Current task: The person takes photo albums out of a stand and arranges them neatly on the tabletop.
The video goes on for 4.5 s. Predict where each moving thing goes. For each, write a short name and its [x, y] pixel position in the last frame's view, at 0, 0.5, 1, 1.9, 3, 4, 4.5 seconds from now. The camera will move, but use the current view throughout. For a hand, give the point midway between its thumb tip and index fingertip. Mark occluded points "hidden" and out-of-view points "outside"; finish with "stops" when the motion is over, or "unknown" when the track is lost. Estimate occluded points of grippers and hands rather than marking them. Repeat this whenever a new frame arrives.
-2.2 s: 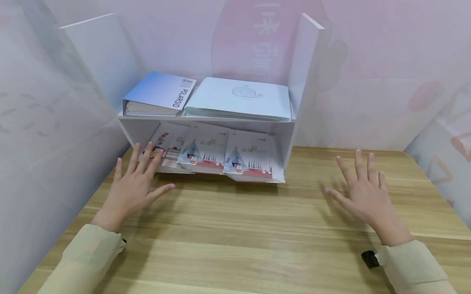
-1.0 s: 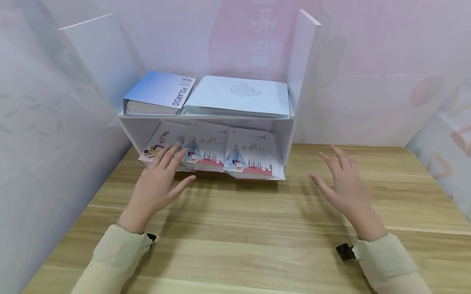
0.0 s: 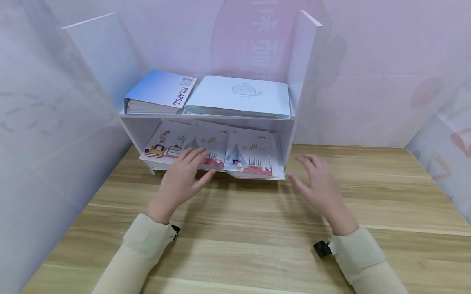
left hand: [206, 162] [214, 161] [218, 158] [225, 158] [227, 156] [228, 162] [229, 162]
right hand: [285, 166] [275, 169] [271, 166] [267, 166] stops

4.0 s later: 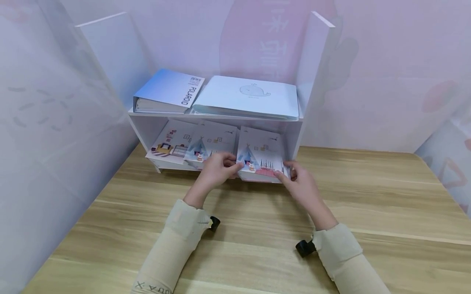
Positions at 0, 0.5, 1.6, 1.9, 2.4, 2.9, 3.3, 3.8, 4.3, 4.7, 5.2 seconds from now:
left hand: [234, 162] [235, 163] [236, 162] [236, 162] [235, 162] [235, 161] [234, 160] [232, 159] [231, 158] [229, 157] [222, 158]

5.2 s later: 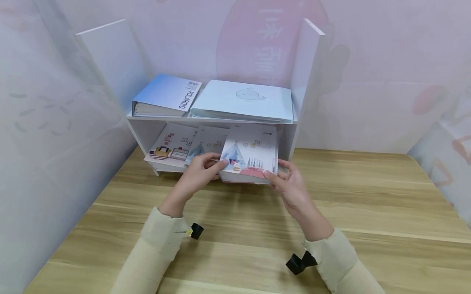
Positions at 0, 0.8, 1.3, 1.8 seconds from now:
stack of white albums with tent illustration: [249, 152] [231, 159] [222, 164] [210, 165]
left hand: [219, 160] [201, 167] [192, 171] [177, 171]
right hand: [266, 167] [249, 175] [241, 179] [229, 182]

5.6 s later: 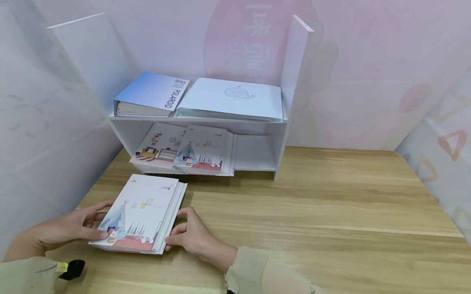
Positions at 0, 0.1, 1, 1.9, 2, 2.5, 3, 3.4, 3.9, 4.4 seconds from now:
left hand: [108, 213] [109, 214] [110, 216] [111, 214] [110, 213] [111, 204] [98, 187] [100, 174] [124, 163] [150, 153]
right hand: [164, 227] [164, 228] [163, 231] [167, 231] [167, 231] [171, 227] [170, 220] [177, 207] [199, 180] [223, 159]

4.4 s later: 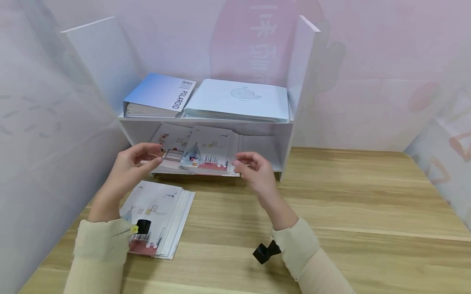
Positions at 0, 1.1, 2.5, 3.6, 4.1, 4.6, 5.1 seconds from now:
left hand: [157, 153] [175, 151] [180, 153] [181, 155] [182, 158] [184, 160] [187, 159]
right hand: [229, 160] [244, 159] [235, 167] stops

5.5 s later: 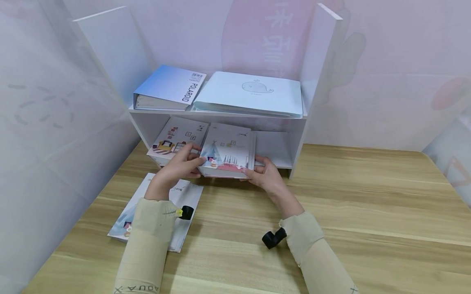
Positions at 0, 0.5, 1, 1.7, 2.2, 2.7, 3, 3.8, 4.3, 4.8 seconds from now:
right hand: [243, 163] [243, 162] [244, 161] [247, 161] [249, 158] [251, 156] [253, 156] [252, 155] [254, 159] [252, 163]

